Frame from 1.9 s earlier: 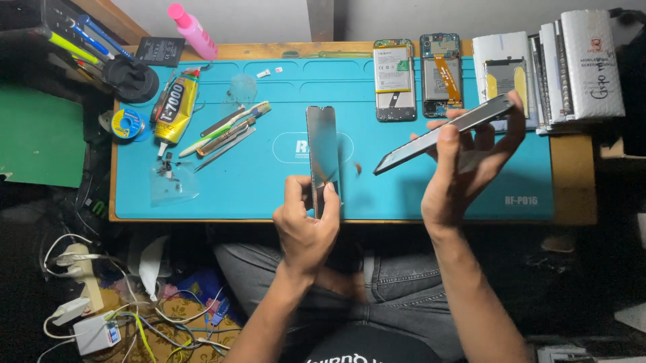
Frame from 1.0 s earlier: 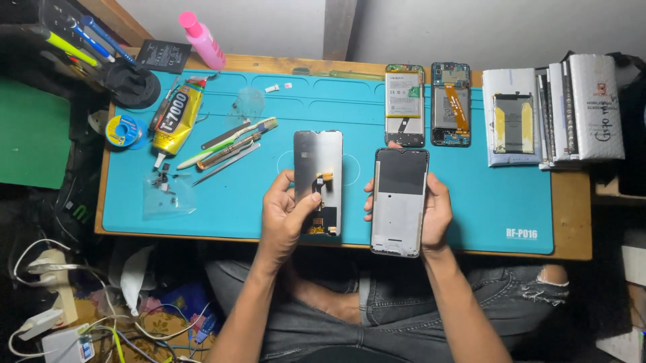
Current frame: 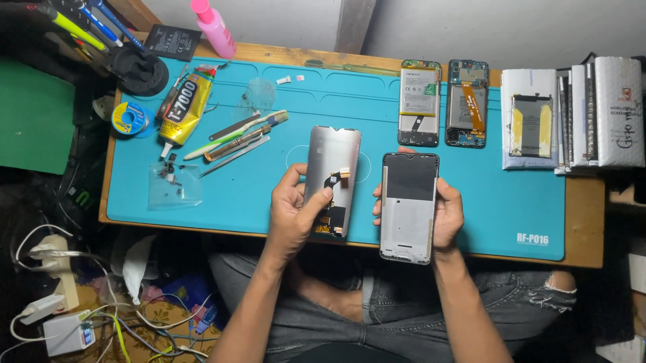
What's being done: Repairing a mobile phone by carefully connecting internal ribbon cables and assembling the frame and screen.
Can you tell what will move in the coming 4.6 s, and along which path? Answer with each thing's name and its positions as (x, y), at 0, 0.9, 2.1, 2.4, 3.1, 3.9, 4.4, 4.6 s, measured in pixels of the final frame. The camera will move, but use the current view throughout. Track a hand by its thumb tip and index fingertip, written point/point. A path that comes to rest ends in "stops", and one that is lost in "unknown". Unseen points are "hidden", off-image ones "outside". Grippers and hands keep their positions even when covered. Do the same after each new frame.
phone display panel with ribbon cable: (332, 183) (320, 188) (140, 197) (136, 189) stops
silver and black phone frame: (409, 208) (404, 210) (410, 210) (410, 212) (438, 168) (448, 221) (414, 219) (417, 218)
left hand: (329, 192)/(325, 176) (314, 195)/(311, 185) (131, 203)/(119, 193) (165, 205)/(155, 190) (461, 316)/(464, 344) (395, 267)/(401, 274) (370, 169)/(380, 171) (370, 169)/(380, 175)
right hand: (447, 176)/(393, 169) (440, 176)/(385, 170) (434, 187)/(396, 150) (449, 179)/(394, 172) (487, 144)/(437, 110) (500, 176)/(438, 165) (441, 186)/(402, 161) (439, 183)/(398, 161)

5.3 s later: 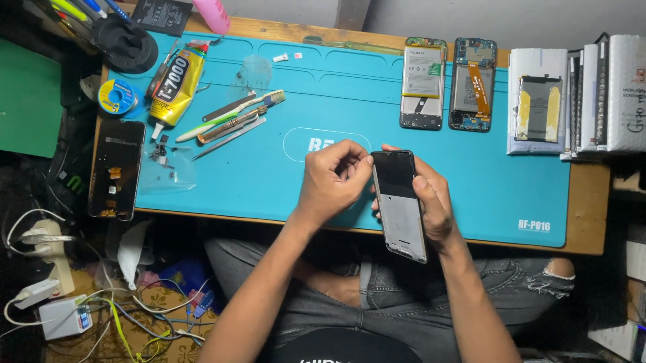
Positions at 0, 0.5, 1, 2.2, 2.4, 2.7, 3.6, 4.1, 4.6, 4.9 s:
silver and black phone frame: (400, 205) (394, 207) (399, 206) (408, 174) (410, 174) (412, 173) (413, 167) stops
left hand: (368, 159)/(365, 168) (364, 160)/(365, 170) (364, 155)/(367, 165) (345, 138)/(348, 140) (339, 138)/(342, 140) (302, 136)/(306, 139) (303, 114)/(306, 119) (299, 98)/(301, 98) (307, 103)/(320, 95) (298, 109)/(315, 98)
right hand: (418, 178)/(386, 149) (407, 186)/(383, 153) (414, 182)/(385, 151) (434, 141)/(399, 115) (438, 139)/(402, 118) (444, 137)/(404, 132) (446, 124)/(406, 136) (444, 121)/(406, 143) stops

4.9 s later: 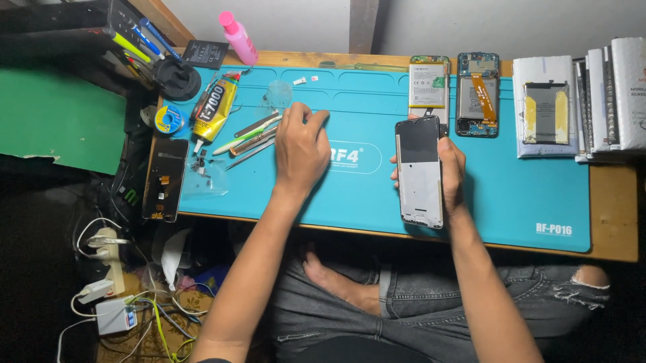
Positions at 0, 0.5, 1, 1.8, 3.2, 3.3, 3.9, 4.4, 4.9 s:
silver and black phone frame: (419, 171) (418, 171) (416, 174) (407, 166) (423, 176) stops
left hand: (313, 127)/(328, 117) (314, 126)/(327, 112) (319, 129)/(318, 116) (326, 123)/(315, 113) (314, 127)/(310, 112) (315, 127)/(310, 112) (309, 131)/(308, 114) (322, 128)/(317, 116) (312, 123)/(313, 126)
right hand: (445, 128)/(411, 150) (444, 129)/(408, 148) (440, 138)/(407, 151) (429, 129)/(400, 141) (457, 135)/(414, 145) (457, 135)/(413, 145) (461, 138)/(414, 146) (459, 137)/(414, 144) (454, 136)/(409, 145)

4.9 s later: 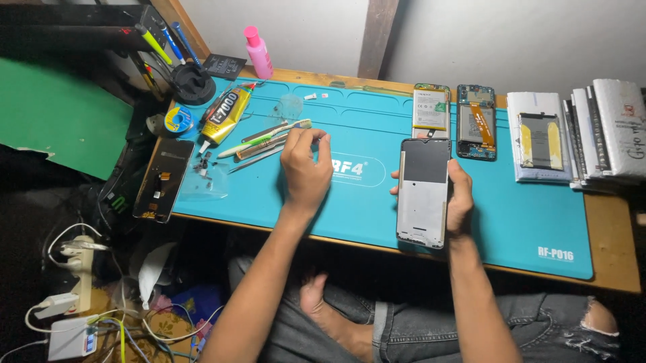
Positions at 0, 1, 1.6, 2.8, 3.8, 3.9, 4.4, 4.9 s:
silver and black phone frame: (423, 192) (406, 202) (416, 199) (427, 202) (429, 165) (425, 160) (399, 152) (397, 153)
left hand: (327, 136)/(328, 138) (369, 162)/(373, 166) (322, 133)/(325, 137) (384, 171)/(383, 160) (398, 189)/(382, 159) (384, 177)/(373, 154) (347, 158)/(344, 142) (346, 154)/(344, 143)
right hand: (456, 155)/(414, 162) (418, 165)/(387, 166) (434, 166)/(395, 151) (445, 154)/(414, 160) (475, 148)/(447, 126) (472, 149)/(452, 124) (455, 158)/(443, 135) (452, 160)/(439, 139)

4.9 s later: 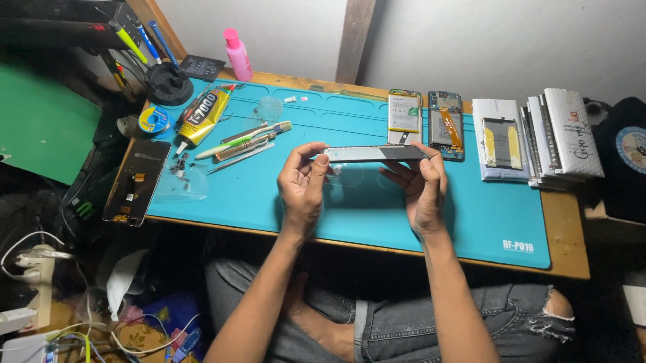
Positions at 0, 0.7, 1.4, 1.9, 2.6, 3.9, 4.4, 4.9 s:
silver and black phone frame: (376, 154) (403, 160) (372, 192) (374, 199) (378, 196) (374, 183) (369, 182) (353, 205)
left hand: (327, 154)/(326, 144) (379, 193)/(352, 157) (322, 191)/(318, 162) (328, 197)/(332, 190) (326, 187)/(326, 162) (314, 177)/(321, 159) (307, 178)/(313, 157) (322, 184)/(311, 146)
right hand: (426, 161)/(414, 142) (461, 150)/(431, 125) (400, 208)/(408, 183) (394, 211)/(404, 207) (465, 210)/(415, 168) (458, 199)/(425, 172) (445, 197)/(415, 172) (378, 221)/(394, 197)

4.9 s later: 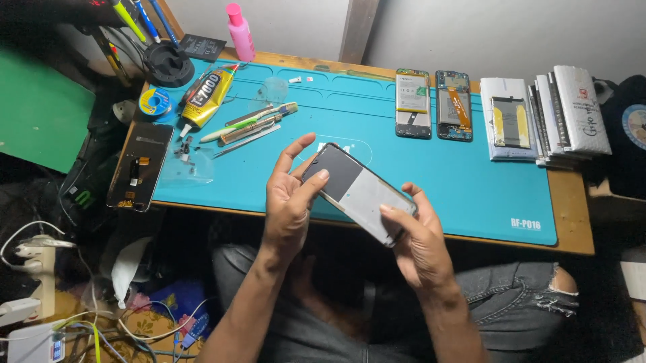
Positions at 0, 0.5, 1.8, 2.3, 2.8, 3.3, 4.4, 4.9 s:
silver and black phone frame: (359, 194) (376, 185) (332, 203) (329, 202) (327, 205) stops
left hand: (327, 173)/(315, 134) (346, 189)/(350, 187) (316, 150)/(286, 129) (316, 146)/(279, 126) (309, 146)/(278, 128) (306, 148)/(279, 126) (311, 135)/(274, 121) (310, 136)/(274, 122)
right hand: (386, 208)/(401, 183) (411, 195)/(395, 174) (357, 216)/(341, 202) (356, 213)/(338, 196) (353, 212)/(334, 201) (351, 212)/(332, 200) (348, 211)/(328, 197) (345, 212)/(328, 200)

